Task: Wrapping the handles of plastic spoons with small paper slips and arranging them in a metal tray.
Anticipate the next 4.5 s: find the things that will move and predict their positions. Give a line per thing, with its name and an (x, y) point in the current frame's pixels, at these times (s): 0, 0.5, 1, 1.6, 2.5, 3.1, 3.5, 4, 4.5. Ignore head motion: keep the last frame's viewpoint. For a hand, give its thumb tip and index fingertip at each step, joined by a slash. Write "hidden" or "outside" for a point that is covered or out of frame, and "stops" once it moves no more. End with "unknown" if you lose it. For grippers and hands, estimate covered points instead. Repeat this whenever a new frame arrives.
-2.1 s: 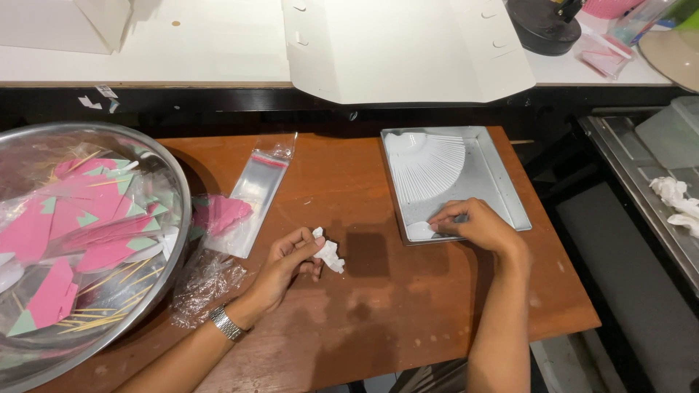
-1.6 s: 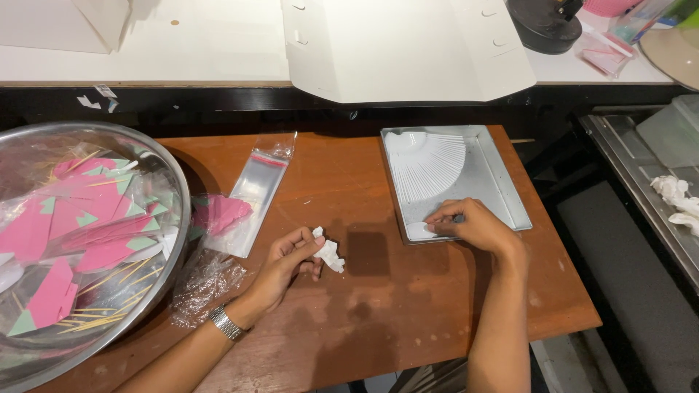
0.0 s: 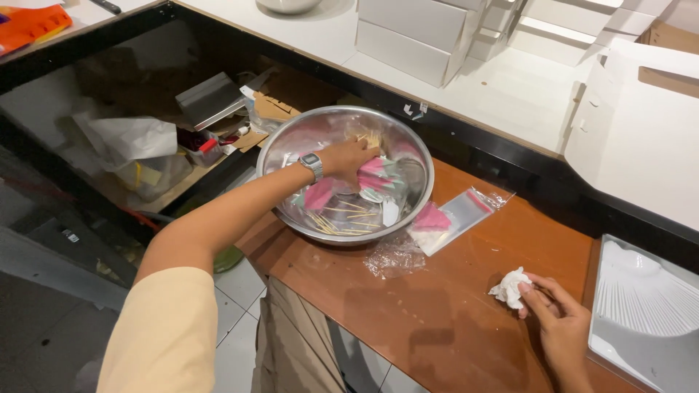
crumpled white tissue: (510, 288) (515, 288) (513, 287) (521, 286) (537, 291) (525, 256) (523, 261) (514, 268) (524, 263)
white plastic spoon: hidden hidden hidden hidden (537, 256) (500, 263) (511, 265) (516, 260) (512, 265)
clear bags of pink paper toppers: (352, 182) (331, 172) (339, 179) stops
left hand: (359, 194)/(382, 157) (351, 153)/(339, 140) (356, 153)/(369, 109) (397, 199)/(386, 203) (521, 264)/(530, 273) (503, 264)/(513, 266) (503, 272)/(511, 270) stops
right hand: (523, 289)/(523, 277) (530, 288)/(530, 276) (526, 287)/(527, 275) (534, 287)/(535, 276) (556, 276)/(562, 267) (531, 259)/(530, 251) (529, 263)/(525, 257) (519, 268)/(517, 259) (535, 263)/(533, 256)

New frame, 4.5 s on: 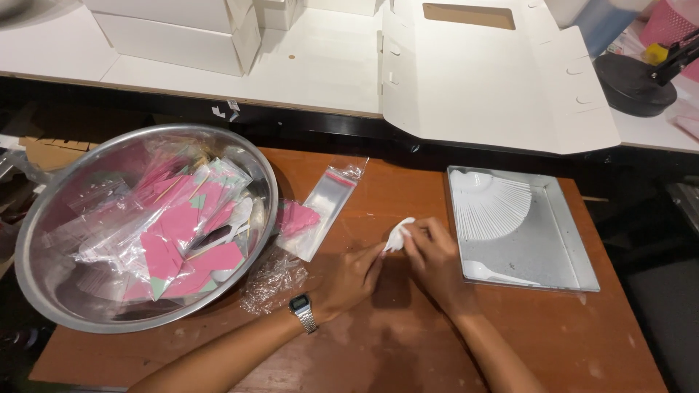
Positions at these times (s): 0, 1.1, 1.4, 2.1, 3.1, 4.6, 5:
crumpled white tissue: (398, 237) (452, 211) (391, 240) (399, 241) (403, 227) (382, 253) (379, 276)
white plastic spoon: (389, 242) (384, 234) (379, 242) (385, 250) (381, 238) (374, 229) (357, 212)
left hand: (381, 257)/(389, 244) (376, 243)/(389, 234) (380, 246)/(388, 240) (383, 254)/(394, 253) (378, 243)/(387, 241) (377, 241)/(377, 232) (360, 215)/(360, 209)
right hand: (406, 232)/(402, 226) (457, 217)/(458, 201) (392, 242)/(388, 228) (408, 236)/(396, 234) (415, 229)/(405, 218) (380, 260)/(382, 250) (381, 280)/(379, 270)

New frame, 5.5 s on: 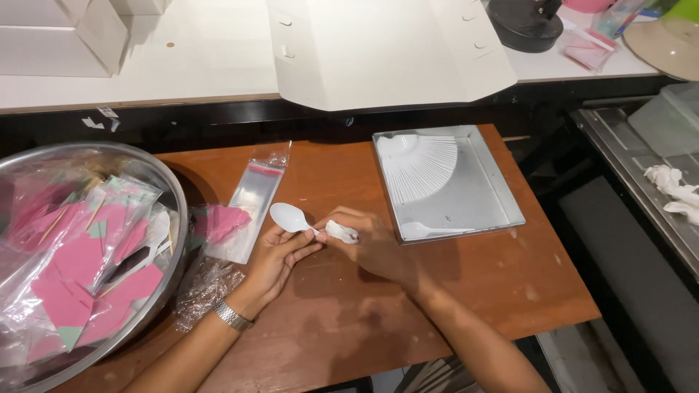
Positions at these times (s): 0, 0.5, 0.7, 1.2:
crumpled white tissue: (342, 231) (425, 197) (463, 198) (450, 213)
white plastic spoon: (307, 226) (394, 197) (436, 203) (432, 225)
left hand: (311, 232)/(311, 224) (327, 248)/(325, 231) (327, 247)/(327, 235) (327, 248)/(328, 237)
right hand: (318, 237)/(312, 232) (406, 205)/(397, 199) (446, 213)/(442, 209) (440, 231)/(433, 225)

